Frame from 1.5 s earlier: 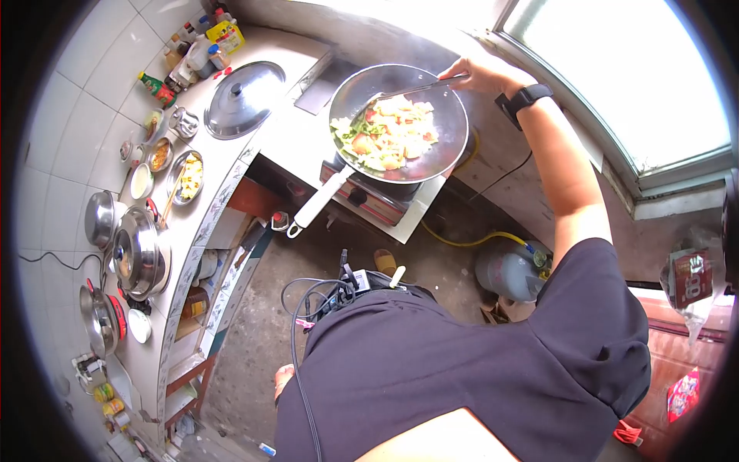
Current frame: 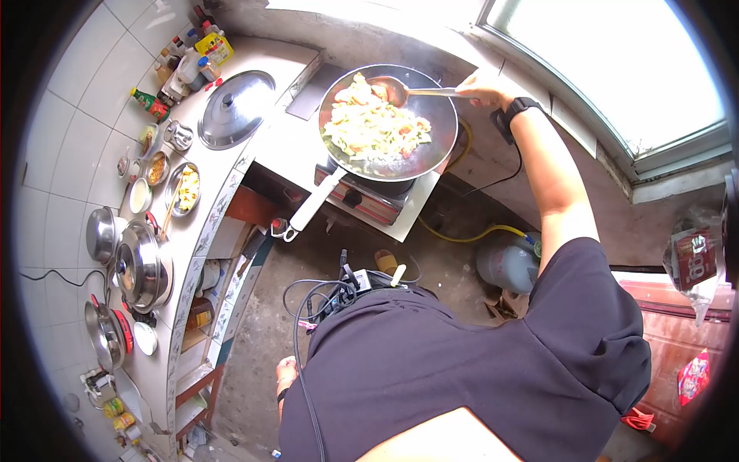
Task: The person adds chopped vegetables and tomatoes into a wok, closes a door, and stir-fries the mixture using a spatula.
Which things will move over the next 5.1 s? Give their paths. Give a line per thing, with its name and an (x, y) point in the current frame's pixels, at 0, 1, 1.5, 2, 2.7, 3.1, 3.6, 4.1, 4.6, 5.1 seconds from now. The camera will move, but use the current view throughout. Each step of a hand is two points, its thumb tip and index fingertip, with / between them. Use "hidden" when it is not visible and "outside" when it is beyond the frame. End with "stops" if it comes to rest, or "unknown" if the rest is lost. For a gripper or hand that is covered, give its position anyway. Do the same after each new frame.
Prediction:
metal spatula: (418, 92) (421, 126) (390, 150) (426, 118) (393, 142) (458, 89) (417, 111) (421, 79) (400, 109) (434, 155)
left hand: (293, 360)/(297, 360) (291, 349)/(294, 349) (293, 346)/(295, 344) (294, 351)/(296, 349) (293, 341)/(295, 339) (295, 349)/(298, 348) (297, 352)/(300, 351) (299, 350)/(301, 349) (297, 359)/(300, 357) (292, 334)/(294, 333)
right hand: (460, 91)/(463, 95) (464, 146)/(465, 141) (439, 133)/(420, 131) (471, 128)/(463, 114) (446, 153)/(446, 147) (500, 85)/(510, 95) (468, 116)/(468, 113) (463, 68)/(476, 76) (449, 102)/(443, 92) (479, 159)/(480, 153)

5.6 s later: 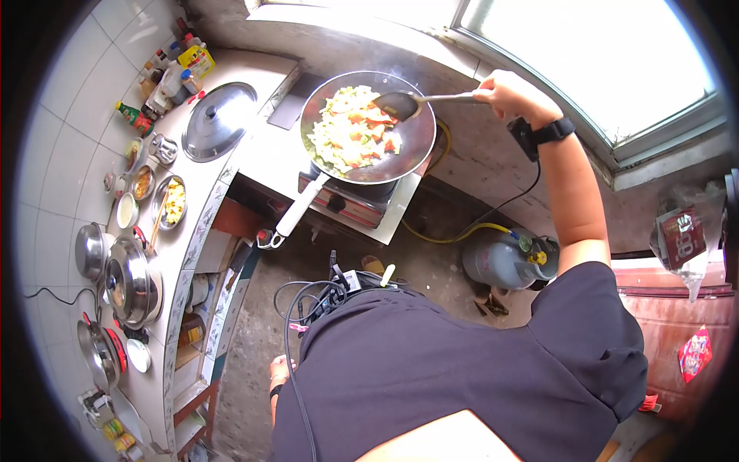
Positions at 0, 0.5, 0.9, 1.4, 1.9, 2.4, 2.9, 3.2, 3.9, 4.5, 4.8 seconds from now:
metal spatula: (425, 99) (382, 103) (406, 135) (394, 137) (407, 100) (404, 125) (364, 91) (361, 112) (389, 144) (416, 100) (387, 109)
left hand: (287, 356)/(289, 356) (290, 365)/(293, 365) (286, 349)/(288, 348) (287, 353)/(290, 352) (289, 358)/(292, 358) (287, 357)/(291, 356) (293, 370)/(296, 369) (293, 372)/(295, 371) (282, 344)/(284, 341) (286, 362)/(288, 359) (285, 363)/(288, 362)
right hand: (475, 95)/(482, 103) (428, 101)/(434, 103) (464, 143)/(465, 135) (440, 149)/(441, 149) (443, 94)/(455, 104) (457, 117)/(458, 111) (407, 73)/(412, 77) (409, 95)/(402, 85) (434, 161)/(438, 160) (449, 87)/(459, 99) (428, 112)/(439, 117)

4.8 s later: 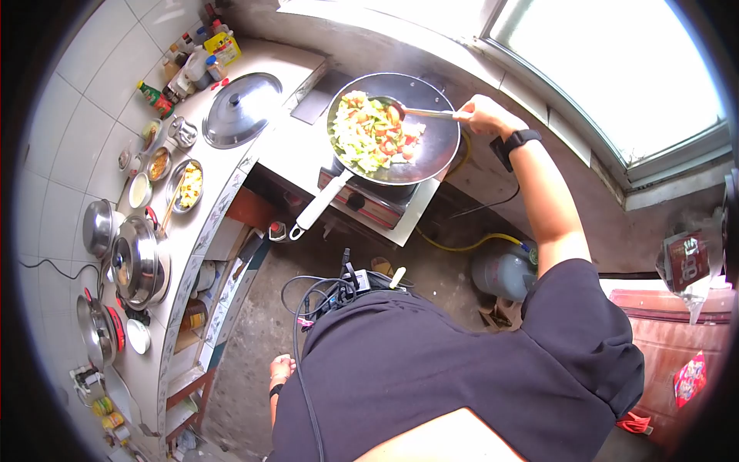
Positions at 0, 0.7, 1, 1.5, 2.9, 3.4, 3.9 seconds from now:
metal spatula: (416, 112) (419, 152) (430, 137) (383, 138) (412, 159) (411, 175) (411, 175)
left hand: (288, 356)/(291, 355) (288, 341)/(291, 341) (289, 350)/(291, 349) (292, 347)/(295, 347) (287, 343)/(289, 341) (285, 353)/(288, 351) (278, 336)/(280, 336)
right hand: (456, 118)/(466, 125) (461, 171)/(466, 168) (476, 146)/(473, 137) (424, 127)/(412, 123) (440, 192)/(445, 187) (388, 240)/(389, 229) (373, 319)/(382, 320)

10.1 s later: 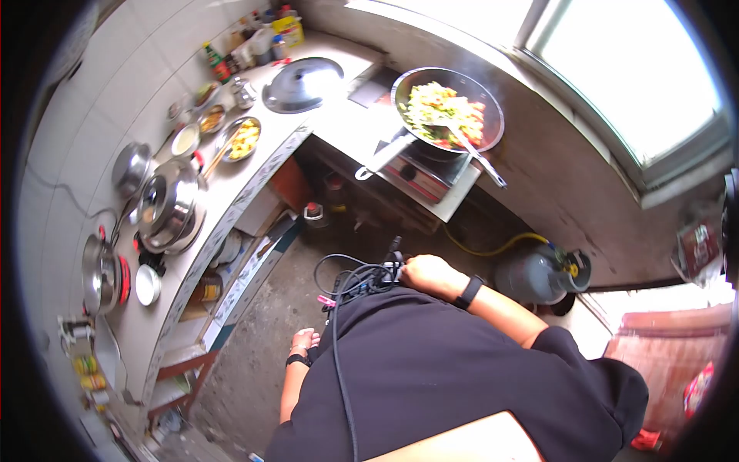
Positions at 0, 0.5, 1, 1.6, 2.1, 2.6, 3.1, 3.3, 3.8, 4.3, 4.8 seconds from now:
left hand: (312, 328)/(314, 328) (313, 331)/(316, 331) (312, 331)/(314, 331) (311, 332)/(315, 330) (314, 328)/(317, 328) (314, 329)/(317, 330) (322, 312)/(322, 312) (329, 291)/(329, 292) (332, 283)/(332, 284) stops

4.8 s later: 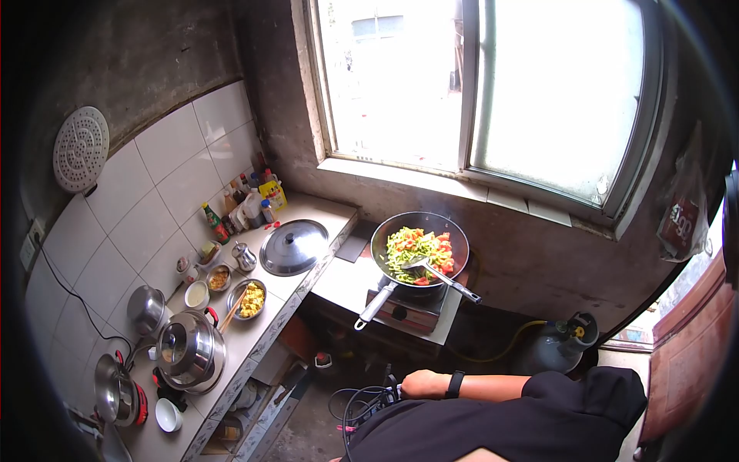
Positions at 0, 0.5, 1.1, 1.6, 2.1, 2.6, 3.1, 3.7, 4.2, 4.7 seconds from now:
metal spatula: (440, 275) (440, 275) (440, 275) (440, 275) (438, 274) (434, 272) (449, 245) (438, 249) (457, 219) (453, 231)
left hand: (352, 418)/(352, 419) (350, 425)/(350, 426) (343, 459)/(344, 458) (341, 460)/(343, 459) (341, 460)/(344, 459) (346, 453)/(349, 452) (345, 449)/(350, 451) (356, 433)/(359, 434) (365, 438)/(366, 439) (363, 442)/(366, 442)

